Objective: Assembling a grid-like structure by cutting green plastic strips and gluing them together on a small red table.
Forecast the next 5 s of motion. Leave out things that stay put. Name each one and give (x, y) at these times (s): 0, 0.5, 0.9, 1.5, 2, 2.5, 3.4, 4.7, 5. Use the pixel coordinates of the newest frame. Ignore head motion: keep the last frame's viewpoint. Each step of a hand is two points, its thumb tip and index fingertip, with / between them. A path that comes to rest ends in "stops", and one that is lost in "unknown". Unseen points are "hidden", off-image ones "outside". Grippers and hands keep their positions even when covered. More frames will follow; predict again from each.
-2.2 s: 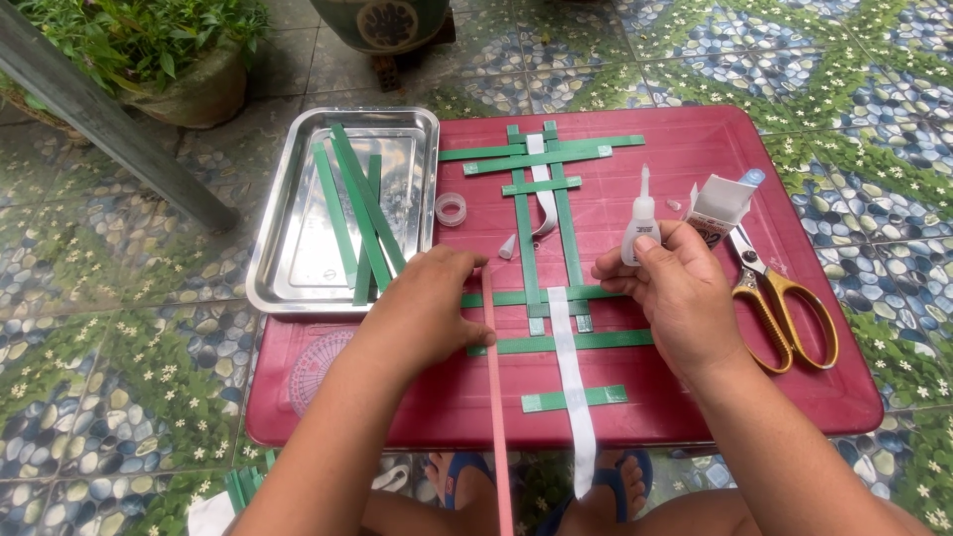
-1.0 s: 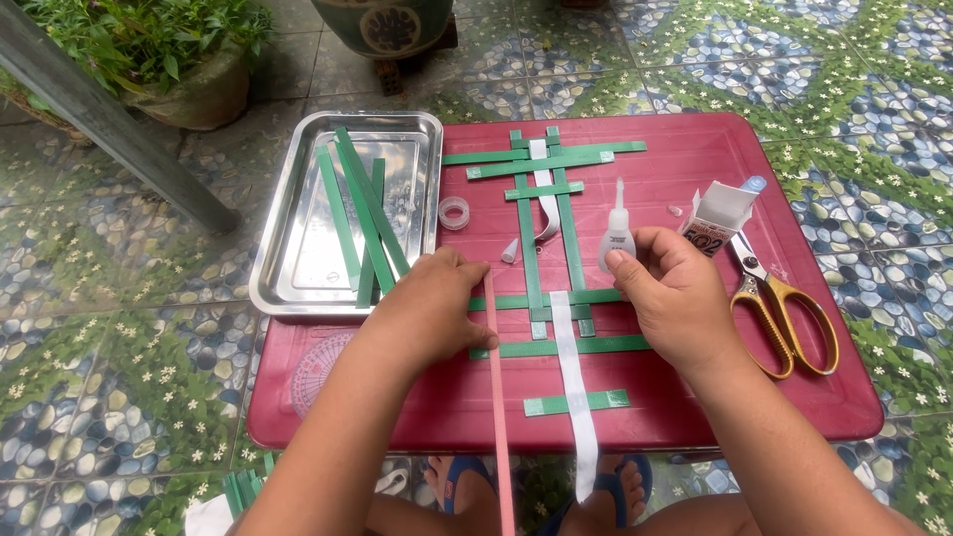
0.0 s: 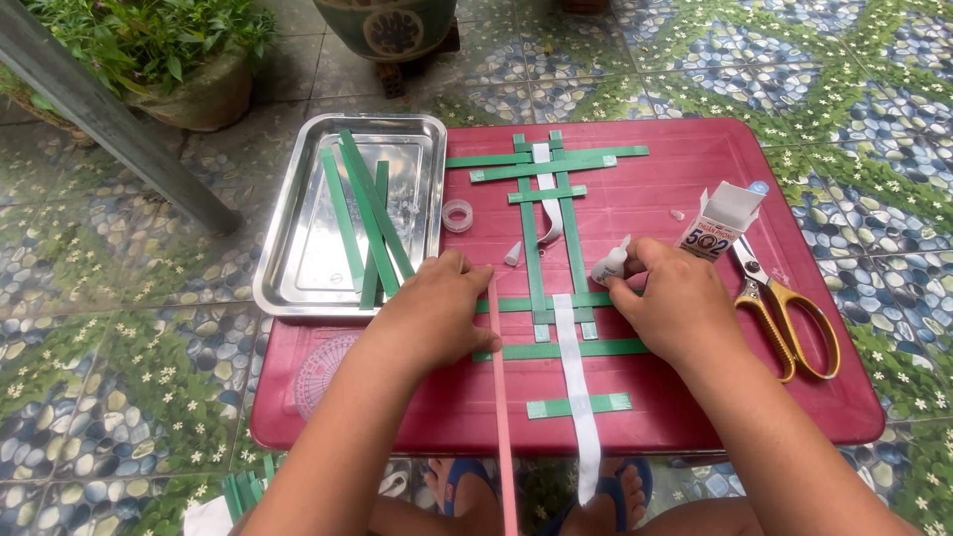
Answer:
translucent conical glue cap: (514, 255) (514, 255) (512, 260) (542, 195) (643, 226) (628, 239) (624, 249) stops
right hand: (614, 286)/(626, 267) (639, 292)/(642, 252) (533, 252)/(521, 253) (544, 207)/(539, 191) (649, 227)/(649, 223) (637, 238)/(631, 242) (621, 260)/(616, 251) (545, 339)/(519, 303) (533, 360)/(509, 337)

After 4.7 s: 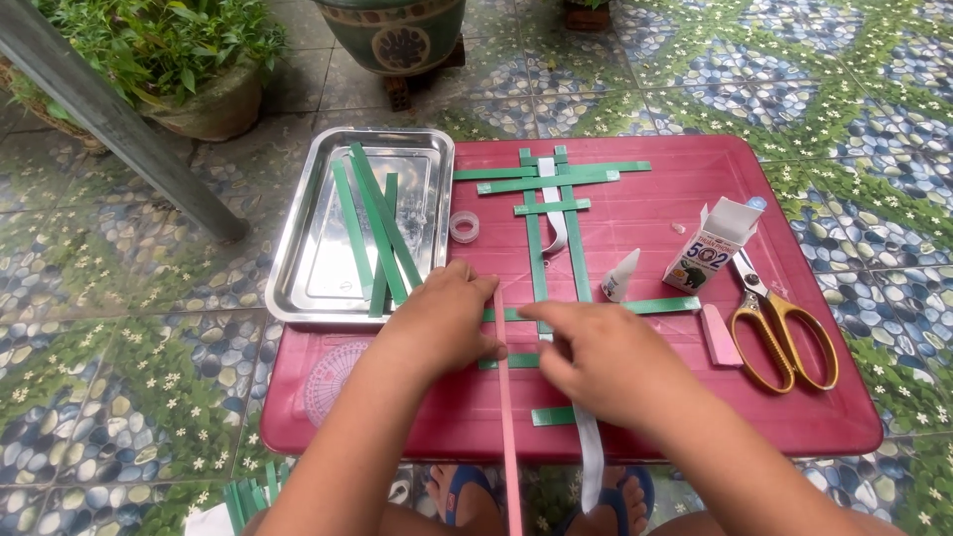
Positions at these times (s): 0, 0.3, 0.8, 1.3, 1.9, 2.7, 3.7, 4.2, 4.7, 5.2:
left hand: (504, 351)/(494, 286) (502, 353)/(491, 293) (490, 343)/(496, 283) (496, 344)/(497, 302) (487, 347)/(489, 310) (489, 340)/(498, 296) (500, 300)/(494, 300) (492, 302)/(496, 307) (502, 329)/(498, 302) (494, 336)/(494, 307)
right hand: (549, 348)/(524, 312) (537, 368)/(513, 345) (532, 371)/(523, 351) (535, 371)/(524, 347) (522, 347)/(514, 328) (526, 376)/(510, 345) (530, 386)/(506, 335) (534, 386)/(514, 349) (558, 362)/(537, 342) (602, 284)/(627, 271)

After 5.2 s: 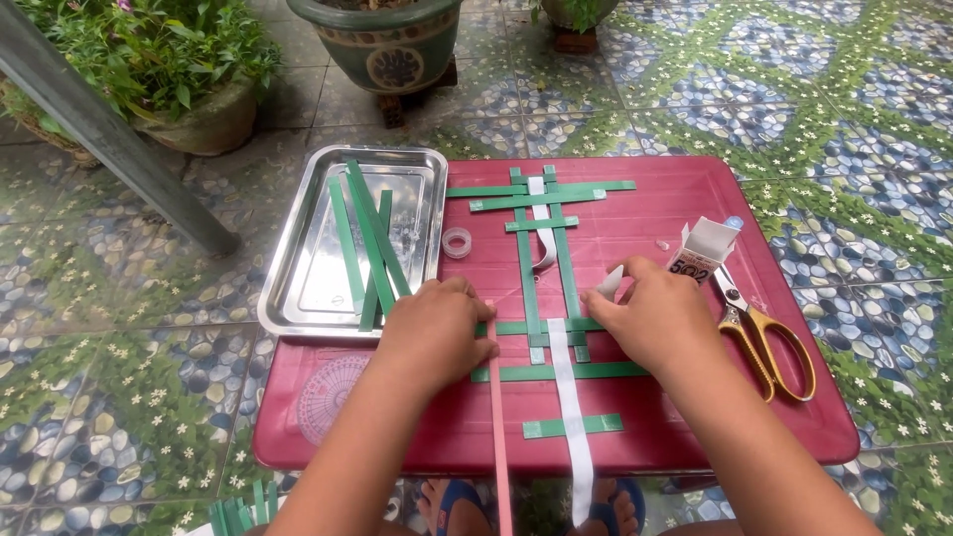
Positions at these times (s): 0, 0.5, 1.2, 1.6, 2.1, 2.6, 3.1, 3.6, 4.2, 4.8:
small white glue bottle: (608, 289) (596, 223) (589, 238) stops
translucent conical glue cap: (616, 275) (604, 206) (599, 214) stops
right hand: (590, 298)/(614, 285) (591, 229)/(599, 233) (559, 337)/(558, 314) (529, 374)/(502, 348) (520, 383)/(505, 360) (516, 385)/(494, 349) (508, 378)/(500, 360) (507, 372)/(505, 369) (524, 356)/(513, 347) (488, 356)/(473, 347)

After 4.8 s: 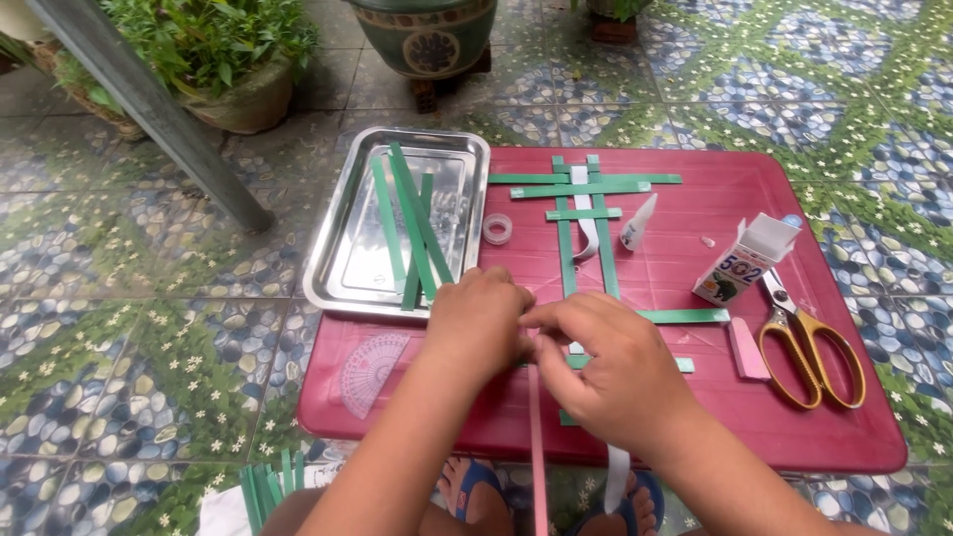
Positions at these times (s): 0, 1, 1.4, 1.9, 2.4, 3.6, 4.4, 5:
gold-handled scissors: (791, 320) (819, 318) (876, 337) (832, 264) (584, 271) (538, 267) (516, 265) (502, 265)
left hand: (536, 344)/(527, 315) (547, 359)/(534, 296) (546, 360)/(532, 297) (545, 361)/(532, 299) (539, 349)/(527, 307) (537, 324)/(525, 303) (535, 213)/(533, 275) (521, 223)/(517, 286)
right hand: (542, 337)/(528, 327) (792, 302)/(846, 294) (855, 316)/(883, 342) (830, 244)/(832, 236) (569, 265)/(568, 261) (525, 266)/(521, 263) (516, 281)/(519, 296) (514, 292)/(520, 301)

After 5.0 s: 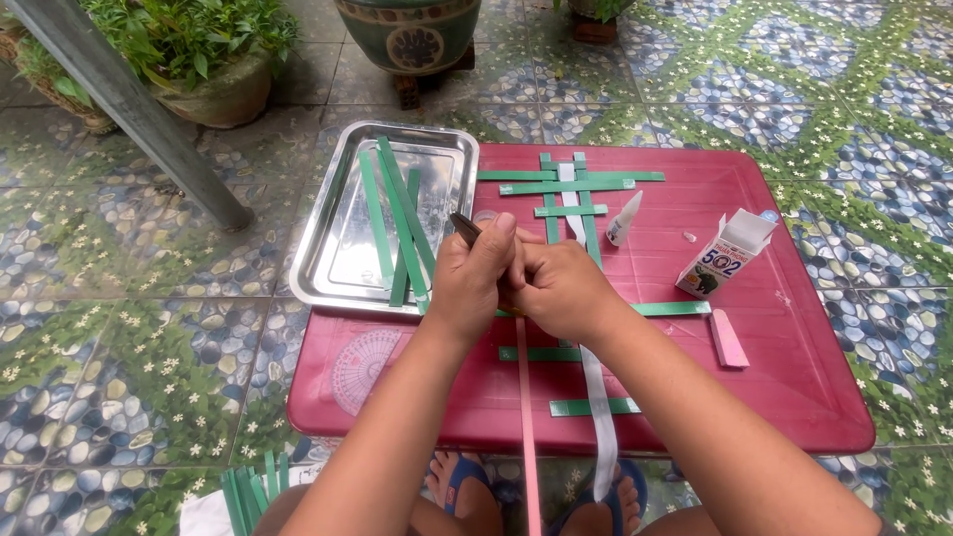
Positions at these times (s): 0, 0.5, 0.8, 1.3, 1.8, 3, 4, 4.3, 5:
gold-handled scissors: (490, 261) (488, 262) (489, 258) (489, 258) (488, 256) (500, 250) (512, 258) (513, 259) (523, 257)
left hand: (510, 218)/(506, 280) (508, 218)/(505, 277) (510, 217)/(512, 278) (508, 216)/(521, 278) (510, 212)/(521, 272) (519, 246)/(504, 228) (525, 355)/(493, 291) (523, 356)/(490, 306) (513, 355)/(493, 328)
right hand: (502, 287)/(509, 296) (489, 286)/(508, 292) (492, 284)/(508, 291) (491, 289)/(508, 291) (491, 283)/(505, 284) (490, 282)/(505, 278) (486, 274)/(491, 267) (487, 272)/(492, 262) (497, 269)/(497, 259)

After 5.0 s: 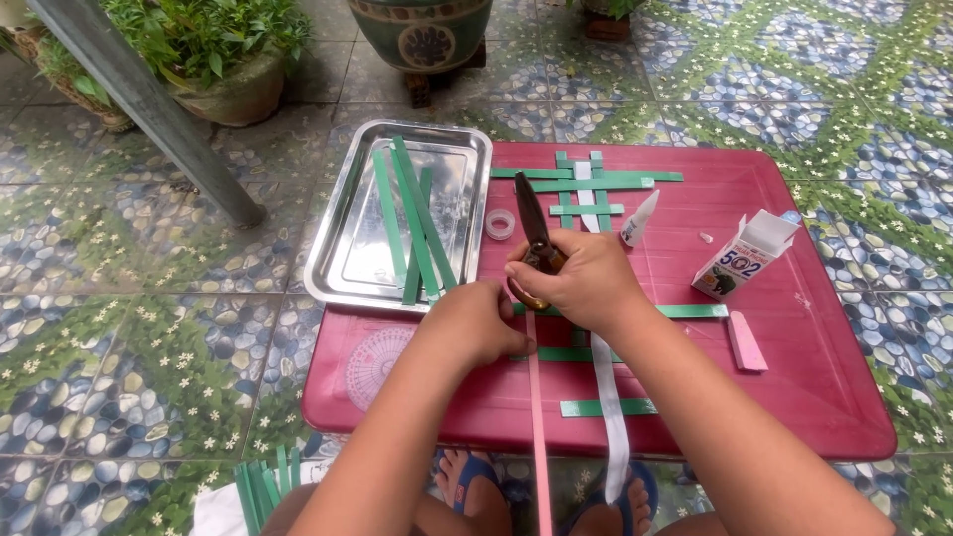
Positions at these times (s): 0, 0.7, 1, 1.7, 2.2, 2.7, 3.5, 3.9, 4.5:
gold-handled scissors: (541, 255) (699, 289) (697, 286) (687, 290) (705, 283) (636, 266) (607, 243) (569, 257) (557, 273)
left hand: (530, 353)/(509, 326) (543, 343)/(524, 291) (541, 346)/(531, 289) (539, 344)/(533, 286) (540, 345)/(533, 288) (541, 345)/(535, 286) (543, 345)/(536, 287) (550, 344)/(530, 299) (553, 335)/(530, 302)
right hand: (514, 267)/(514, 256) (659, 294)/(651, 286) (653, 287)/(651, 279) (639, 291)/(640, 280) (670, 280)/(665, 271) (599, 260)/(596, 252) (568, 250)/(570, 241) (530, 265)/(531, 256) (521, 278)/(521, 270)

